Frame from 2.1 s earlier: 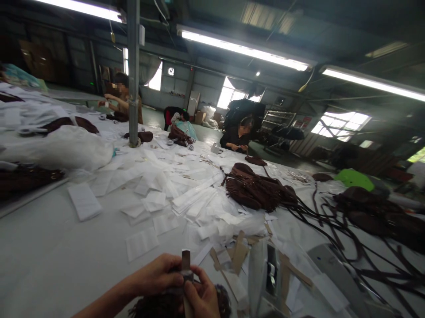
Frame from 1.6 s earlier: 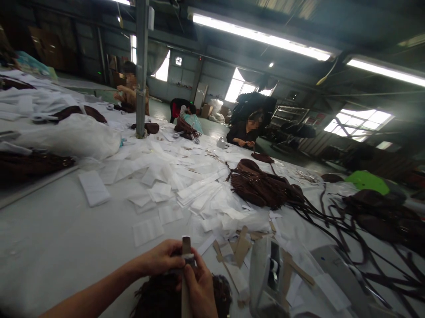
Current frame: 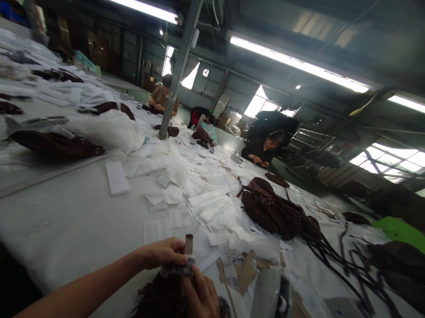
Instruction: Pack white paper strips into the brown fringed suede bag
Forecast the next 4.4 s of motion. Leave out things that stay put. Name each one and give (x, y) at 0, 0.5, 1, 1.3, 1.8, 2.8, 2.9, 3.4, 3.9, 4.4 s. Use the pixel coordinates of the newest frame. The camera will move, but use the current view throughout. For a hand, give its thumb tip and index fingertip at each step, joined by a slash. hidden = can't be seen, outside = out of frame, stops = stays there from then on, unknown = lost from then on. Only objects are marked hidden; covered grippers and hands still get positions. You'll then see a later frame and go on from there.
white and tan paper strip: (189, 256) (189, 254) (190, 257) (188, 261) (187, 260) (185, 262) (185, 261) (184, 259) (182, 265) (181, 264)
left hand: (190, 260)/(186, 262) (190, 261)/(185, 263) (191, 271)/(184, 270) (190, 272)/(183, 273) (183, 272)/(182, 272) (184, 258)/(178, 265) (184, 258)/(177, 265) (179, 271)/(179, 273) (181, 267)/(182, 265) (182, 253)/(178, 257)
right hand: (191, 285)/(181, 274) (191, 284)/(181, 277) (194, 276)/(183, 271) (188, 268)/(186, 270) (186, 267)/(189, 267) (187, 280)/(182, 268) (186, 280)/(181, 268) (186, 275)/(182, 256) (193, 271)/(182, 269) (188, 276)/(180, 257)

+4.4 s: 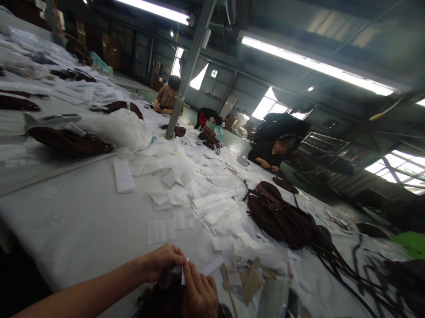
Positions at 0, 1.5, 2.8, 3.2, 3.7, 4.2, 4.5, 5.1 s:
brown fringed suede bag: (167, 303) (180, 310) outside stops
white and tan paper strip: (184, 271) (183, 264) (180, 271) (178, 271) stops
piece of clear tape: hidden hidden hidden hidden hidden outside outside (192, 309)
left hand: (186, 259)/(181, 263) (186, 260)/(184, 262) (184, 273)/(181, 277) (185, 273)/(181, 277) (177, 270)/(172, 280) (179, 274)/(173, 279) (178, 273)/(174, 281) (184, 272)/(177, 277)
right hand: (191, 284)/(184, 264) (198, 296)/(204, 273) (185, 279)/(181, 282) (184, 276)/(181, 280) outside outside outside (197, 317)/outside

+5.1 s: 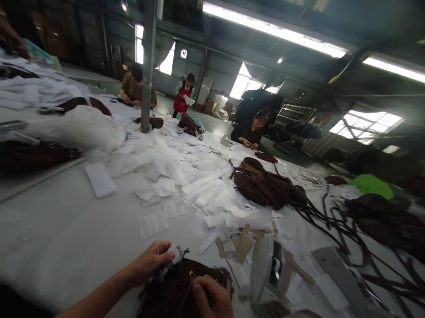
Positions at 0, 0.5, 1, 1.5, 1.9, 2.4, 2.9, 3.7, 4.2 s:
white and tan paper strip: (174, 254) (175, 253) (174, 253) (171, 256) (166, 250) (170, 250) (173, 248) (176, 249) (178, 250)
piece of clear tape: (192, 279) (178, 255) hidden hidden hidden hidden hidden hidden hidden
left hand: (180, 252)/(176, 258) (179, 253)/(176, 257) (178, 249)/(174, 257) (175, 254)/(174, 259) (170, 244)/(166, 251) (174, 248)/(171, 256) (172, 246)/(174, 252) (175, 248)/(176, 234) (177, 248)/(172, 247)
right hand: (197, 284)/(192, 289) (178, 254)/(176, 269) (178, 255)/(174, 267) (178, 257)/(172, 262) (188, 256)/(186, 252) (174, 253)/(181, 241) (175, 250)/(184, 238) (179, 253)/(189, 237) (179, 253)/(186, 241)

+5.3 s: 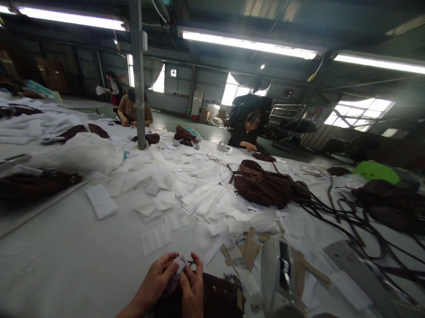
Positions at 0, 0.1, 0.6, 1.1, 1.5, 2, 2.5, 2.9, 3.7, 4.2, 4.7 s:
brown fringed suede bag: (205, 299) (205, 299) (205, 299) (205, 299) (205, 299) (188, 302) (190, 313) (172, 292) (176, 300) (173, 296) (171, 299)
white and tan paper strip: (179, 265) (178, 266) (174, 267) (174, 263) (169, 240) (162, 242) (165, 220) stops
left hand: (180, 260)/(181, 255) (180, 259)/(181, 257) (178, 257)/(179, 258) (177, 254)/(179, 253) (175, 239)/(177, 234) (171, 248)/(166, 230) (171, 260)/(170, 245) (172, 253)/(172, 254) (173, 282)/(169, 290) (173, 286)/(174, 290) (181, 267)/(174, 278)
right hand: (182, 270)/(193, 252) (183, 270)/(193, 252) (181, 269)/(189, 253) (192, 263)/(190, 254) (194, 262)/(189, 254) (227, 274)/(228, 260) (230, 316)/(235, 307) (190, 295)/(191, 280) unknown

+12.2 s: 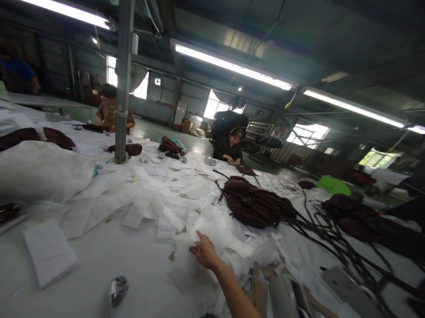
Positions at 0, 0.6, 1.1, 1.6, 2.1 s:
white paper sheet: (193, 240) outside outside outside outside
right hand: (191, 249)/(192, 250) outside unknown

